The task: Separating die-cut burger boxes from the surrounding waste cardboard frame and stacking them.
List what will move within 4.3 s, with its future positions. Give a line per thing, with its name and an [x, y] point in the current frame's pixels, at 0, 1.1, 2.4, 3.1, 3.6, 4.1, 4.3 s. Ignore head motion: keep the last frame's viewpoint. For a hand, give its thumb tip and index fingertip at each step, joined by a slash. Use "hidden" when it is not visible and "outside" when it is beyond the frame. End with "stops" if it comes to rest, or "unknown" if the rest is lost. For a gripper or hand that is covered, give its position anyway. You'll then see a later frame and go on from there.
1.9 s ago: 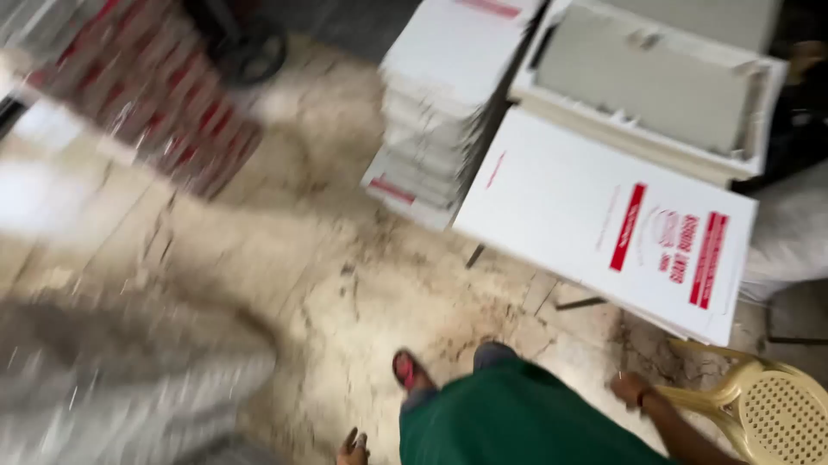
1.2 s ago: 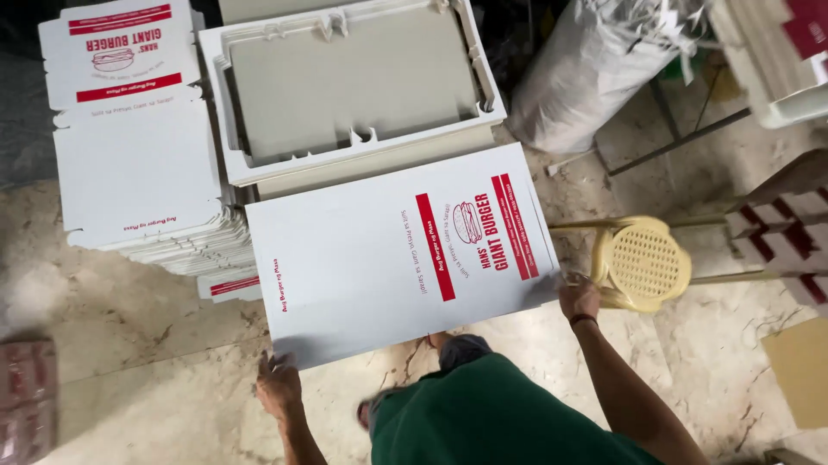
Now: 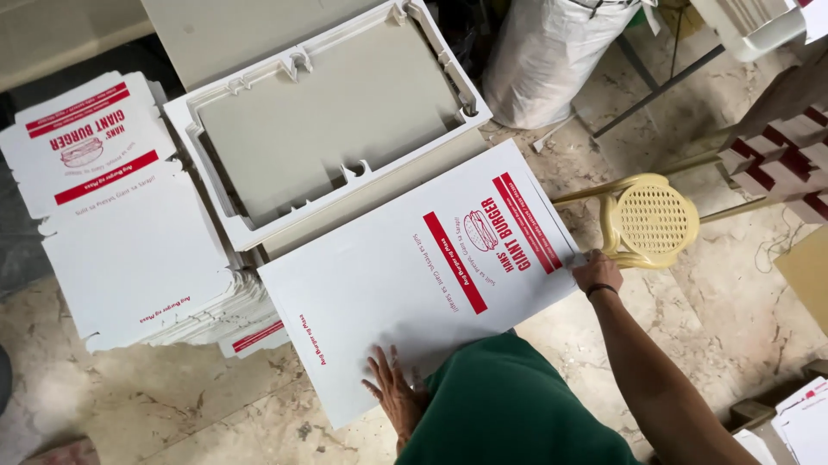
bundle of printed die-cut burger box sheets: [420, 278] [450, 264] [448, 260] [448, 262] [451, 266] [442, 281] [438, 299]
left hand: [414, 370]/[391, 345] [500, 338]/[528, 334] [486, 301]/[494, 293] [503, 322]/[526, 330] [481, 342]/[496, 325] [344, 406]/[333, 393] [349, 431]/[336, 420]
right hand: [574, 264]/[586, 260] [581, 246]/[604, 256] [581, 235]/[567, 247] [602, 237]/[556, 247] [589, 248]/[584, 240] [590, 289]/[588, 269] [585, 305]/[583, 294]

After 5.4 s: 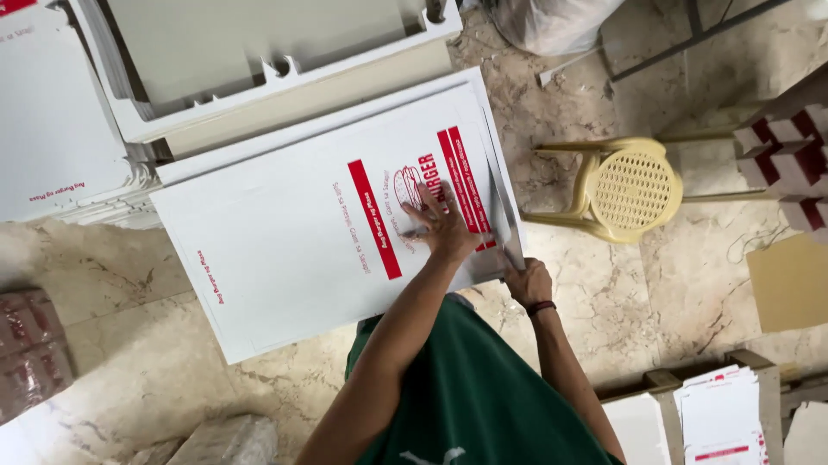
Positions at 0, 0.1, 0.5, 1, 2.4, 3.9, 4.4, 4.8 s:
bundle of printed die-cut burger box sheets: [343, 222] [341, 220] [341, 221] [333, 234] [346, 235] [359, 221] [360, 213] [355, 210]
left hand: [491, 236]/[443, 184] [470, 236]/[446, 185] [472, 234]/[443, 180] [426, 139]/[421, 113] [427, 211]/[443, 158] [381, 301]/[409, 295] [369, 288]/[412, 283] [360, 284]/[400, 267]
right hand: [503, 261]/[508, 278] [488, 263]/[487, 283] [498, 257]/[492, 291] [484, 160]/[497, 181] [428, 119]/[442, 123] [389, 305]/[387, 313] [391, 292]/[387, 306] [388, 289]/[398, 290]

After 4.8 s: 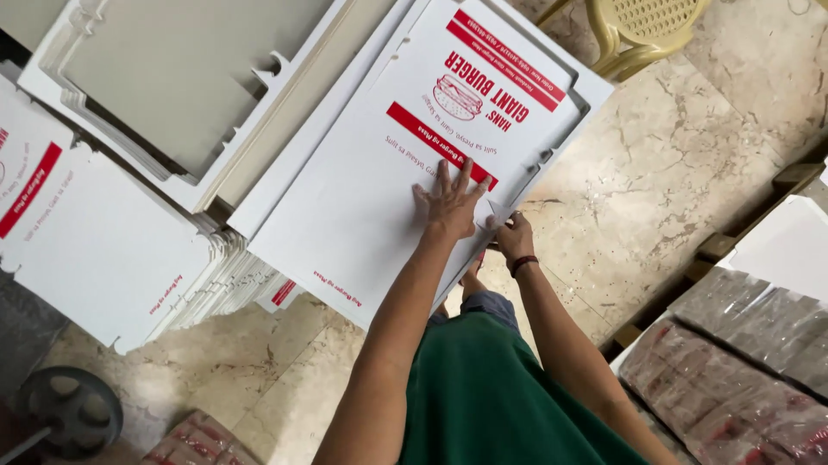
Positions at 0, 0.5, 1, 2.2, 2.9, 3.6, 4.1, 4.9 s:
bundle of printed die-cut burger box sheets: [417, 158] [419, 159] [431, 157] [423, 161] [419, 180] [412, 191] [413, 188] [449, 221]
left hand: [463, 218]/[490, 180] [484, 213]/[493, 167] [466, 210]/[483, 174] [476, 197]/[477, 179] [443, 264]/[439, 236] [398, 324]/[406, 270] [382, 308]/[405, 274] [375, 219]/[375, 211]
right hand: [489, 212]/[497, 213] [493, 214]/[500, 233] [493, 210]/[499, 240] [483, 212]/[491, 232] [504, 229]/[510, 226] [420, 337]/[421, 348] [420, 340]/[416, 346] [489, 334]/[489, 327]

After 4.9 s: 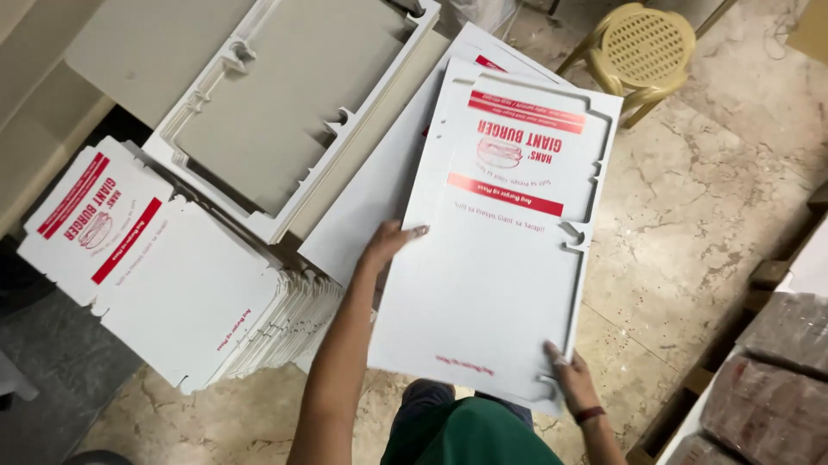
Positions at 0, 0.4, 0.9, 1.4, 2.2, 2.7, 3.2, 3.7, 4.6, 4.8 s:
bundle of printed die-cut burger box sheets: [494, 232] [549, 269] [573, 186] [463, 264] [437, 236] [443, 215] [443, 225] [444, 217] [444, 191] [440, 194]
left hand: [428, 230]/[426, 228] [472, 256]/[470, 244] [383, 259]/[381, 227] [403, 365]/[399, 349] [411, 322]/[416, 327] [543, 174]/[525, 154] [552, 155]/[531, 119] [553, 162]/[538, 127] [584, 157]/[554, 127] [586, 153]/[554, 126]
right hand: [548, 347]/[546, 345] [647, 393]/[641, 373] [799, 325]/[777, 293] [589, 147]/[578, 119] [577, 80]/[605, 111] [549, 113]/[557, 116] [548, 123]/[548, 125] [583, 136]/[600, 151] [588, 144]/[576, 164] [581, 157]/[579, 182]

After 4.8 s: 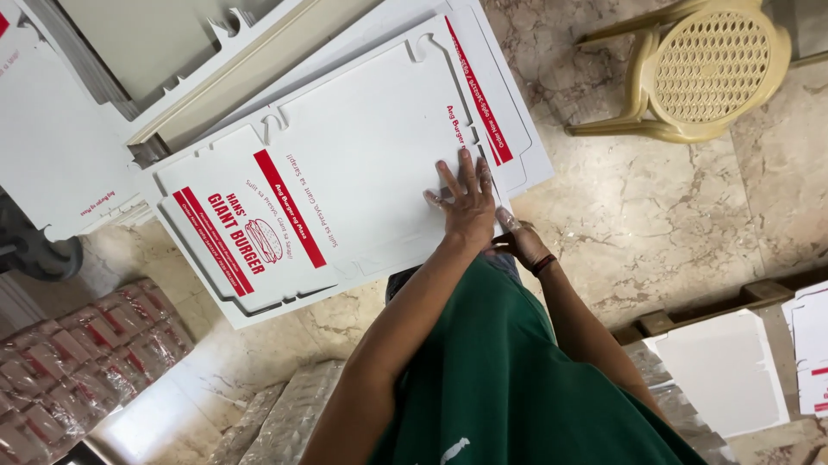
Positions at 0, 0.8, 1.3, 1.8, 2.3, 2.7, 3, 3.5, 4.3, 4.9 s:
bundle of printed die-cut burger box sheets: [323, 181] [322, 184] [321, 189] [323, 184] [336, 183] [332, 180] [334, 180] [340, 179] [370, 189] [365, 193]
left hand: [493, 213]/[481, 165] [489, 228]/[484, 170] [483, 223]/[484, 174] [480, 217]/[480, 164] [476, 222]/[485, 167] [473, 215]/[486, 162] [470, 213]/[483, 164] [431, 213]/[442, 184] [371, 266]/[363, 213] [354, 257]/[369, 208]
right hand: [496, 207]/[487, 223] [494, 197]/[495, 204] [503, 190]/[514, 205] [490, 216]/[499, 252] [512, 211]/[503, 230] [497, 218]/[492, 243] [497, 219]/[493, 239] [524, 216]/[507, 239] [396, 256]/[399, 262] [370, 265]/[369, 297]

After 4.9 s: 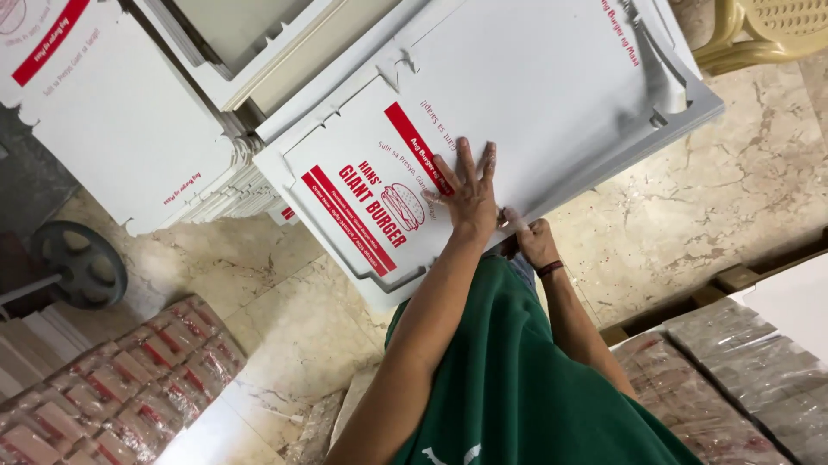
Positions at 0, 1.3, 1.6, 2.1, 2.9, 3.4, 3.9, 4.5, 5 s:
bundle of printed die-cut burger box sheets: [479, 136] [484, 125] [483, 123] [462, 143] [481, 133] stops
white waste cardboard frame: hidden hidden hidden [461, 143] [464, 87] outside [514, 131] outside outside
left hand: [473, 207]/[490, 148] [471, 215]/[485, 180] [337, 240]/[290, 235] [357, 264]/[361, 266] [231, 218]/[221, 215] [50, 183]/[26, 178] [241, 265]/[232, 257] outside [203, 39]/[203, 65]
right hand: [502, 208]/[499, 246] [496, 219]/[496, 225] [590, 209]/[588, 226] [669, 87]/[678, 67] outside outside outside outside outside

